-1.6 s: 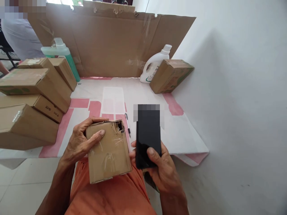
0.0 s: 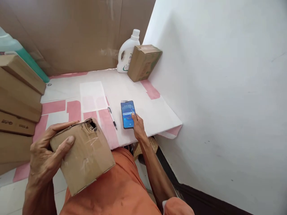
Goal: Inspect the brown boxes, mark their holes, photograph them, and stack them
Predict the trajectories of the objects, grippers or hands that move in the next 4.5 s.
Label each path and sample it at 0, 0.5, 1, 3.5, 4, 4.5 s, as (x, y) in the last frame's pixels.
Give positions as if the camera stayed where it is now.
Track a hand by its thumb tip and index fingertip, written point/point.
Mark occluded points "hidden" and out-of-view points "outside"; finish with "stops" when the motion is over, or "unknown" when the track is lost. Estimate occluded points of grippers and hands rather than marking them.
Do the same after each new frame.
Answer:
small plain brown box with a corner hole: (84, 156) (85, 154) (95, 128) (33, 93) stops
brown box with green print: (143, 62) (143, 62) (143, 62) (142, 62) (141, 69) (114, 69)
left hand: (75, 133)/(72, 126) (70, 131)/(70, 124) (62, 132)/(79, 127) unknown
right hand: (132, 111)/(129, 118) (125, 116)/(126, 118) (101, 148)/(101, 142) (160, 57)/(153, 61) (164, 74)/(151, 77) (132, 77)/(124, 73)

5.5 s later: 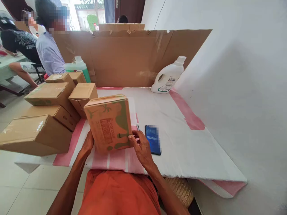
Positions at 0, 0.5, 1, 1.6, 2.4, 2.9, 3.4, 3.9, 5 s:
brown box with green print: (109, 124) (115, 124) (124, 130) (132, 111) (135, 166) (99, 164) (116, 156) (126, 156) (125, 163)
clear pen with black grip: (138, 128) (138, 128) (138, 128) (138, 128) (138, 128) (138, 128) (139, 133) (203, 145) (191, 153)
left hand: (96, 129)/(101, 129) (100, 136)/(98, 128) (112, 144)/(108, 124) (120, 122)/(118, 109) (124, 175)/(115, 138) (89, 143)/(91, 125) (101, 137)/(104, 122) (118, 143)/(114, 121) (124, 152)/(122, 129)

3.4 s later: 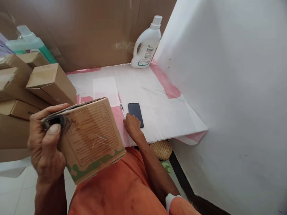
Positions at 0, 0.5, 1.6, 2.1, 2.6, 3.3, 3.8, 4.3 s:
brown box with green print: (87, 140) (86, 138) (66, 150) (84, 138) (90, 136) (82, 146) (62, 166) (32, 197)
black smartphone: (136, 115) (136, 115) (136, 115) (136, 115) (136, 115) (157, 114) (84, 166) (87, 162)
clear pen with black grip: (123, 112) (164, 106) (145, 119) (133, 94) (124, 116) hidden hidden hidden
left hand: (63, 125)/(63, 107) (85, 127)/(78, 104) (94, 133)/(86, 110) (75, 129)/(64, 102) (78, 124)/(68, 100) (79, 130)/(72, 106) unknown
right hand: (127, 121)/(126, 120) (136, 97)/(134, 99) (103, 111)/(103, 119) (127, 101)/(129, 102) (124, 118)/(129, 116) (145, 125)/(143, 121) (68, 211)/(65, 199) (92, 185)/(77, 178)

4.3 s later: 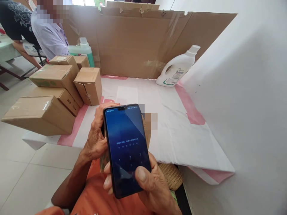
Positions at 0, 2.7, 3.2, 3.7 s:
brown box with green print: (104, 158) (179, 76) (200, 75) (196, 79)
black smartphone: (128, 150) (159, 122) stops
left hand: (121, 128)/(119, 108) (181, 77)/(165, 67) (200, 86)/(188, 77) unknown

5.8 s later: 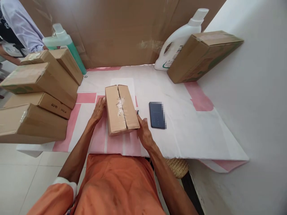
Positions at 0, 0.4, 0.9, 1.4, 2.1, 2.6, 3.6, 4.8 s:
small plain brown box with a corner hole: (122, 110) (122, 119) (127, 118) (122, 128) (109, 151) (106, 153) (109, 153) (108, 150)
clear pen with black grip: (138, 113) (138, 113) (138, 113) (138, 113) (138, 113) (138, 113) (138, 121) (168, 149)
right hand: (143, 117)/(128, 111) (130, 134)/(132, 128) (157, 114)/(147, 123) unknown

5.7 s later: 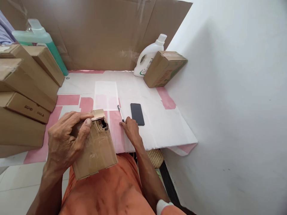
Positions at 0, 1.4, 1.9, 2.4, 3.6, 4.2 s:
small plain brown box with a corner hole: (95, 147) (81, 163) (81, 164) (93, 149) (92, 119) (98, 102)
black smartphone: (137, 114) (104, 175) (124, 144) (133, 129) (135, 113) (135, 113)
clear pen with black grip: (121, 115) (114, 114) (114, 114) (114, 114) (114, 114) hidden
left hand: (89, 120)/(93, 120) (88, 127)/(95, 126) (89, 124)/(94, 123) (86, 121)/(93, 121) unknown
right hand: (123, 122)/(125, 123) (122, 190)/(100, 164) unknown

